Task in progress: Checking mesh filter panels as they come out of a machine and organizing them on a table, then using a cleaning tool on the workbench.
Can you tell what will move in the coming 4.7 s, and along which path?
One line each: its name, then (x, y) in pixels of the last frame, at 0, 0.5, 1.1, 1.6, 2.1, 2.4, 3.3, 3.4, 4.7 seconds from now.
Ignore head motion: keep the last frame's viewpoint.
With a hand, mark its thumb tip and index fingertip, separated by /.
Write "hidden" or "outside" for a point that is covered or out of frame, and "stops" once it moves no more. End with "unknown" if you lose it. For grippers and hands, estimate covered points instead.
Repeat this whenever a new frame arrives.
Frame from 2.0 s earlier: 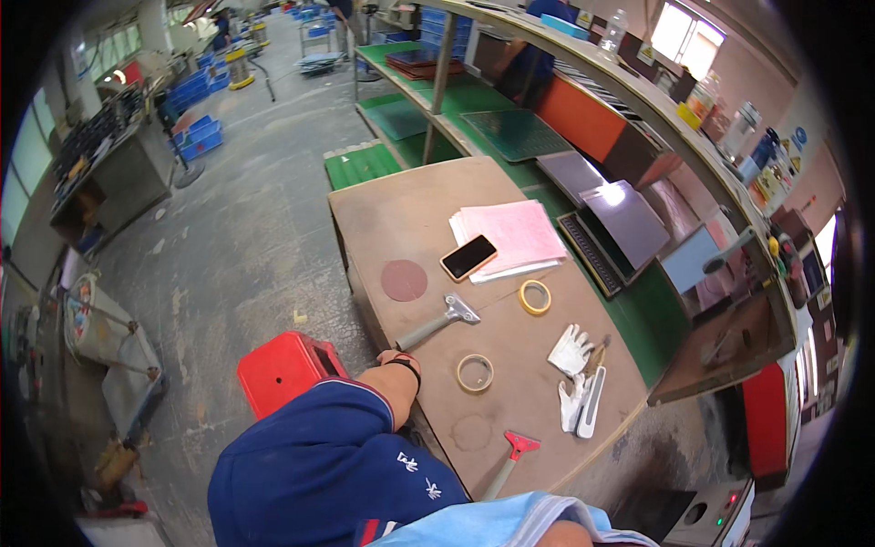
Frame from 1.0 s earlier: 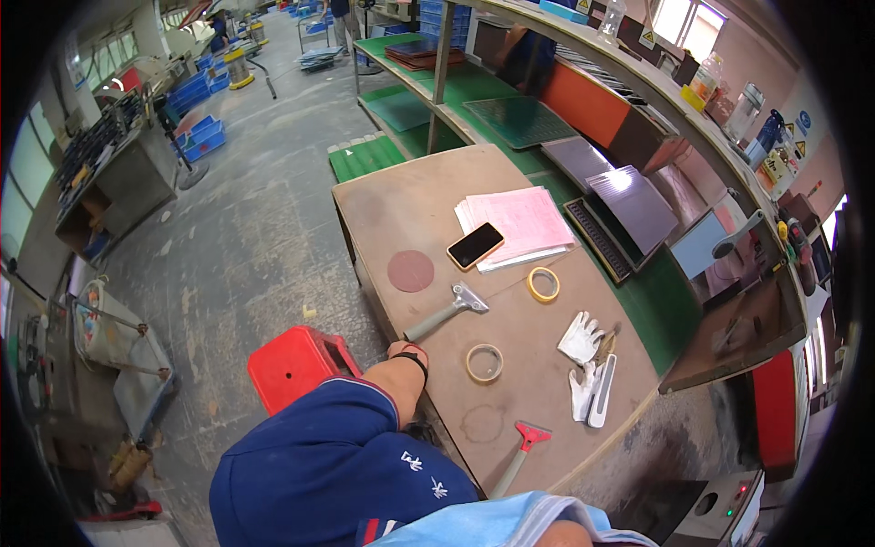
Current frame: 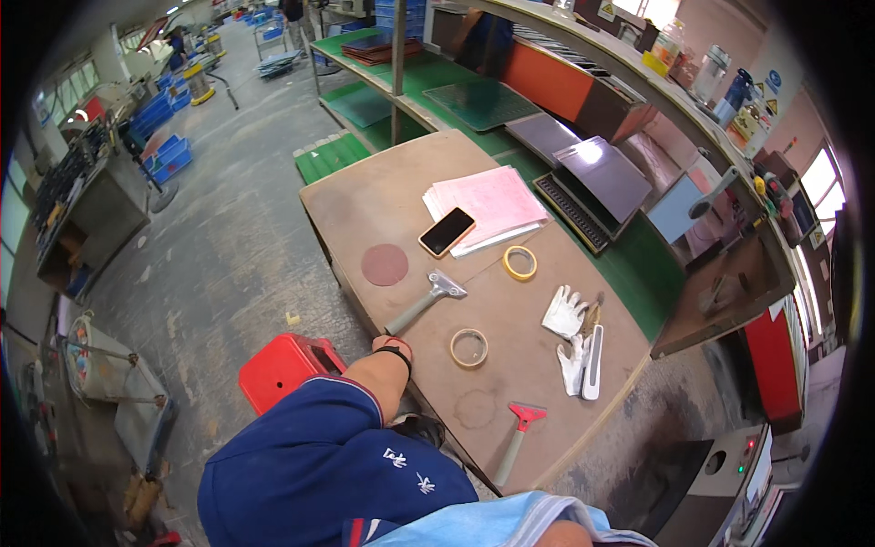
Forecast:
left hand: (398, 351)/(399, 357) (400, 363)/(397, 360) (404, 366)/(399, 362) (392, 369)/(387, 361) (391, 367)/(387, 364) (389, 368)/(386, 365) (395, 366)/(391, 363) (393, 362)/(390, 358) (401, 358)/(398, 360)

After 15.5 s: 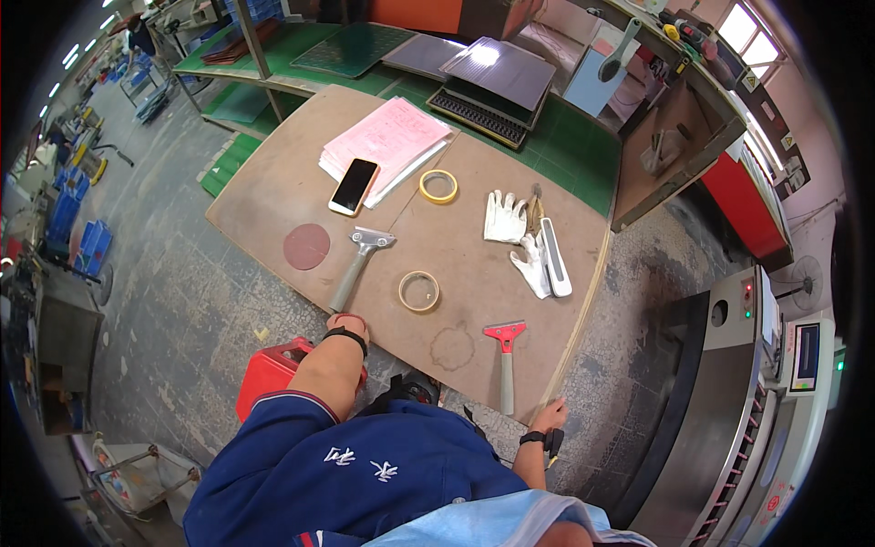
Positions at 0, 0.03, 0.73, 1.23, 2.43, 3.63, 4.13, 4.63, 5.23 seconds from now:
left hand: (361, 343)/(355, 342) (361, 343)/(355, 342) (360, 343)/(355, 342) (361, 341)/(355, 339) (352, 346)/(345, 340) (358, 339)/(352, 335) (358, 341)/(350, 338) (350, 343)/(346, 337) (407, 434)/(402, 433)
right hand: (563, 398)/(558, 403) (563, 398)/(558, 403) (563, 399)/(557, 405) (563, 398)/(557, 404) (559, 398)/(552, 404) (565, 402)/(556, 407) (512, 496)/(501, 497) (518, 511)/(509, 510) (573, 510)/(570, 512)

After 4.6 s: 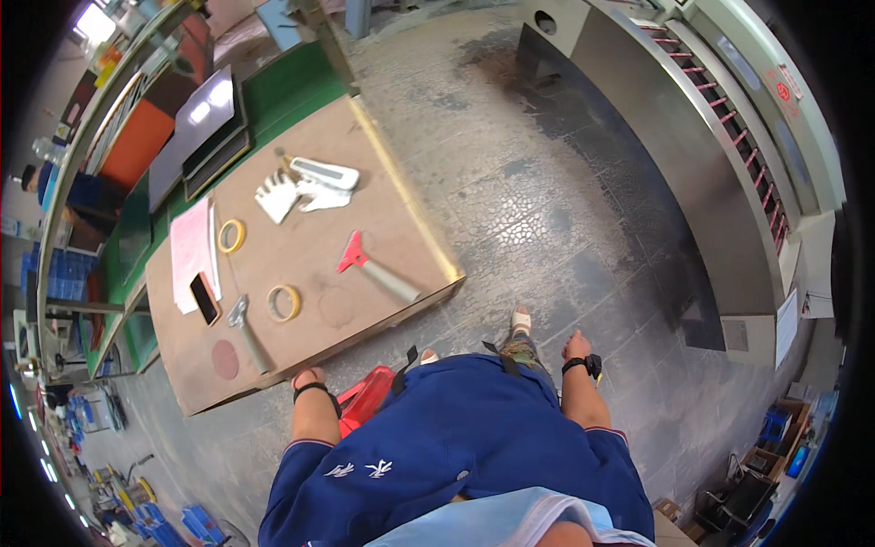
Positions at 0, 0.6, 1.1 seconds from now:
left hand: (320, 371)/(318, 370) (431, 377)/(429, 380) (480, 296)/(478, 304)
right hand: (581, 332)/(574, 339) (632, 278)/(632, 283) (602, 183)/(601, 186)

